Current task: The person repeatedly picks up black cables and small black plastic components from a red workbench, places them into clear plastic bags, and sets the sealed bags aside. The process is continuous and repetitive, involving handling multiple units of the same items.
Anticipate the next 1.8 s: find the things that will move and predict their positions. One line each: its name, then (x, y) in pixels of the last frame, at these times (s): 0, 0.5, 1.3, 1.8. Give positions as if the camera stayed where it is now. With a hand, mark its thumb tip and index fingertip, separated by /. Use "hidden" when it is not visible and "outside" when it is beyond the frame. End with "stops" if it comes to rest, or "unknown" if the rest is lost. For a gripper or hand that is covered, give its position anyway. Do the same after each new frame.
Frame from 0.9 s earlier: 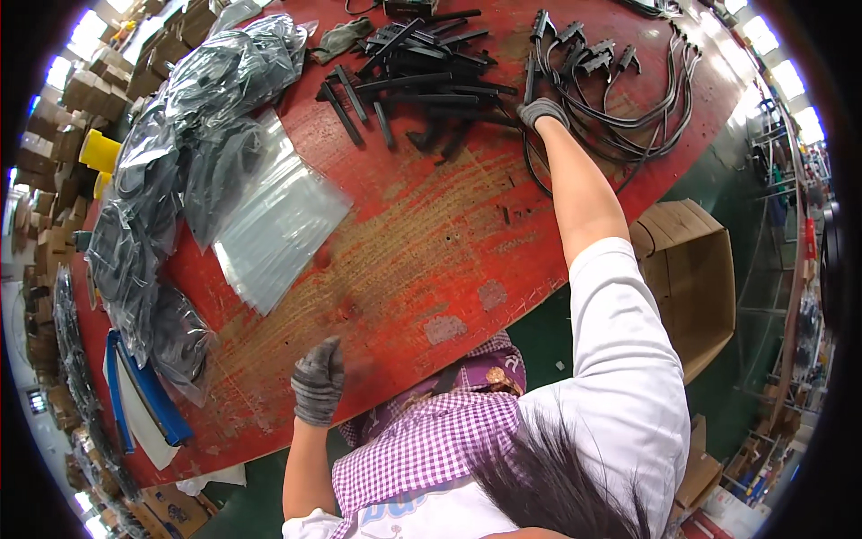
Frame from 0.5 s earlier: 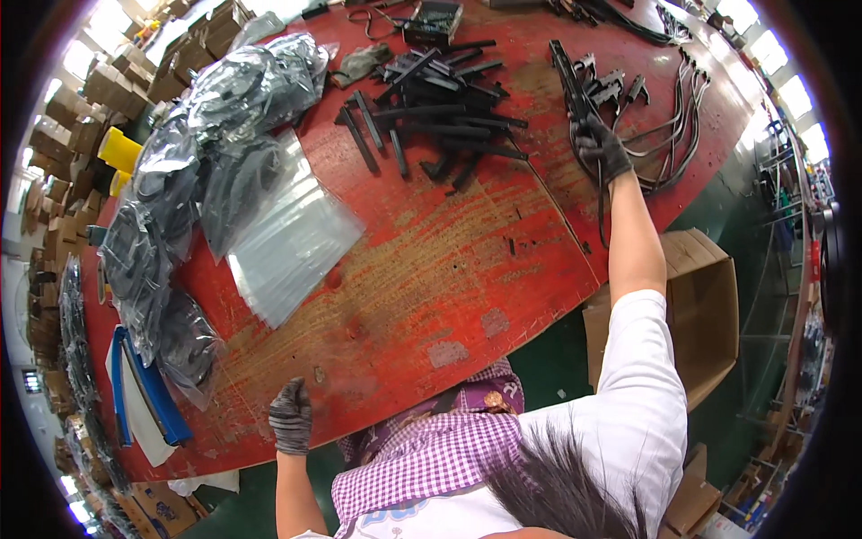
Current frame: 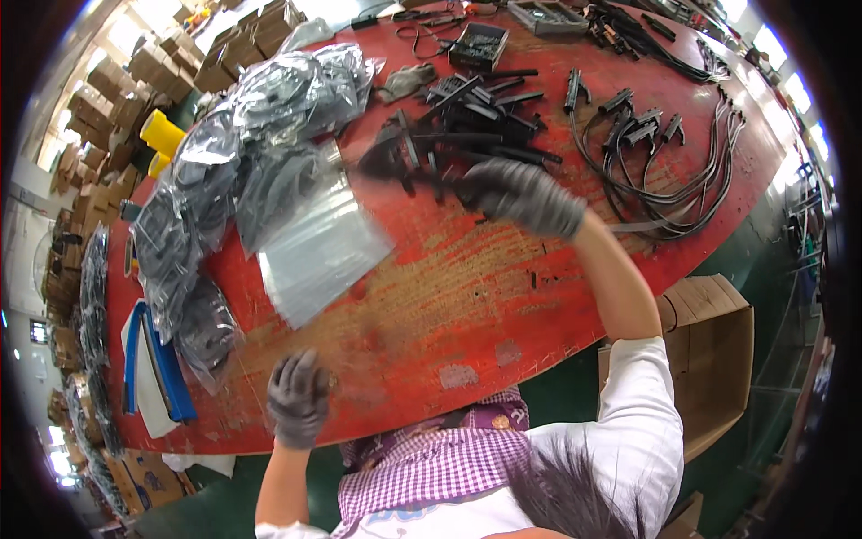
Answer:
black cable with plastic lever handle: (519, 202) (522, 314) (308, 418) (230, 309)
left hand: (323, 371)/(314, 352) (379, 397)/(378, 365) (235, 345)/(227, 324) (161, 379)/(167, 395)
right hand: (491, 210)/(480, 193) (469, 359)/(461, 337) (374, 401)/(378, 387) (533, 260)/(540, 254)

